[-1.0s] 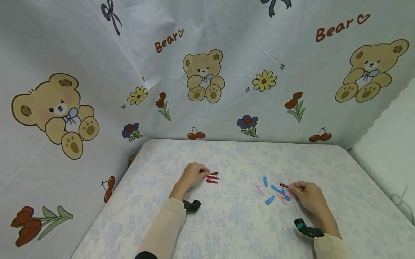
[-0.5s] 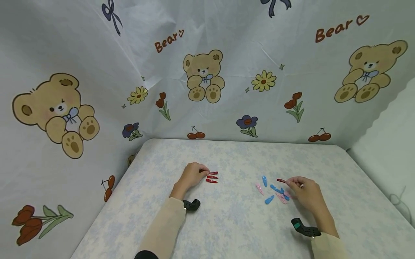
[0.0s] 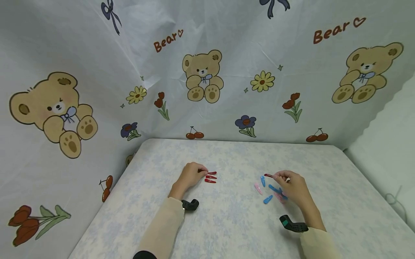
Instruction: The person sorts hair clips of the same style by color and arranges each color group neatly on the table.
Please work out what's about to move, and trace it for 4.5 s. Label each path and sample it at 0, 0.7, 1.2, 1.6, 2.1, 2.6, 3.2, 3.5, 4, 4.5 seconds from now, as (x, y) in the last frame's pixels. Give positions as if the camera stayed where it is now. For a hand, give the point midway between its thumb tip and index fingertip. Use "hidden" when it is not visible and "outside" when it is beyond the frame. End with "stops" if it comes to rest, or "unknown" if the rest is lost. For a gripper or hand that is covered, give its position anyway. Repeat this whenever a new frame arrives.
red hair clip: (269, 176) (254, 174) (244, 172) (236, 173) (224, 175) (214, 180) (211, 183) stops
right hand: (278, 177) (261, 175) (250, 175) (242, 174) (231, 176) (222, 181) (218, 185) stops

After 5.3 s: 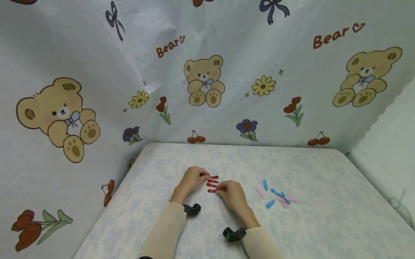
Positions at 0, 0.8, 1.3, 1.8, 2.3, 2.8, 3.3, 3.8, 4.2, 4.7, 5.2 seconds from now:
left hand: (212, 177) (212, 176) (212, 175) (221, 170) (232, 170) (253, 169) (270, 173) (275, 179) (270, 180) (270, 183) (271, 184)
right hand: (218, 192) (219, 192) (218, 191) (228, 183) (251, 178) (272, 176) (283, 182) (287, 186) (286, 190) (283, 193) (284, 193)

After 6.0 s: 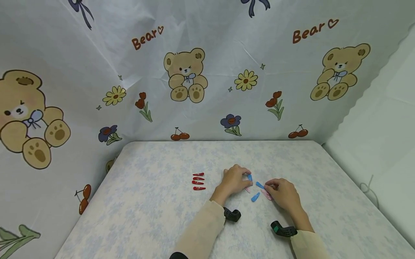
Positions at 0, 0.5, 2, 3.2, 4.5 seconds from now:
blue hair clip: (250, 178) (250, 178) (250, 178) (253, 181) (227, 161)
blue hair clip: (260, 186) (261, 185) (260, 187) (259, 187) (242, 171)
left hand: (256, 179) (256, 179) (255, 179) (253, 180) (227, 160)
right hand: (269, 187) (269, 187) (266, 190) (267, 189) (249, 172)

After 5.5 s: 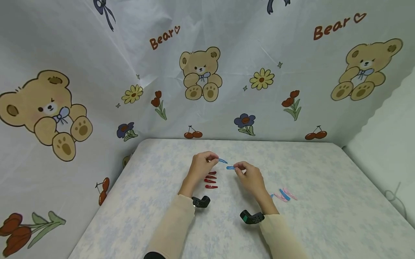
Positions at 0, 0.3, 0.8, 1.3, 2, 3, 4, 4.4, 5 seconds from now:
blue hair clip: (222, 160) (222, 164) (224, 169) (223, 172) stops
blue hair clip: (231, 168) (228, 172) (225, 176) stops
left hand: (222, 160) (220, 164) (222, 168) (223, 171) stops
right hand: (237, 168) (233, 171) (231, 175) (230, 177) (228, 178) (229, 179) (229, 179) (233, 174) (245, 165)

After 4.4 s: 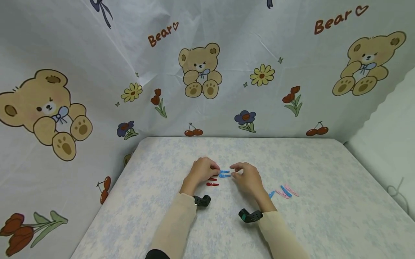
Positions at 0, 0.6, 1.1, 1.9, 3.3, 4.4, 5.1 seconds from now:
right hand: (234, 171) (245, 163) (259, 157) (282, 170) (279, 186) (277, 194) (277, 193)

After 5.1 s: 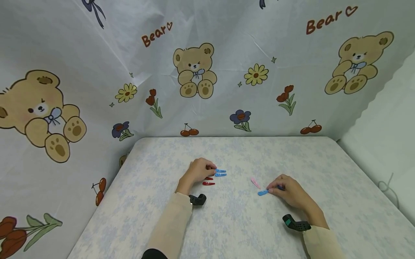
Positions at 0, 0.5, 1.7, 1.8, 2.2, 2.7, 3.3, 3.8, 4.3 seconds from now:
blue hair clip: (263, 193) (263, 191) (254, 177) (252, 177) (245, 174) (235, 167) (226, 169) (222, 173) (221, 176)
right hand: (272, 191) (272, 190) (264, 178) (262, 178) (254, 175) (244, 168) (235, 169) (230, 174) (229, 177)

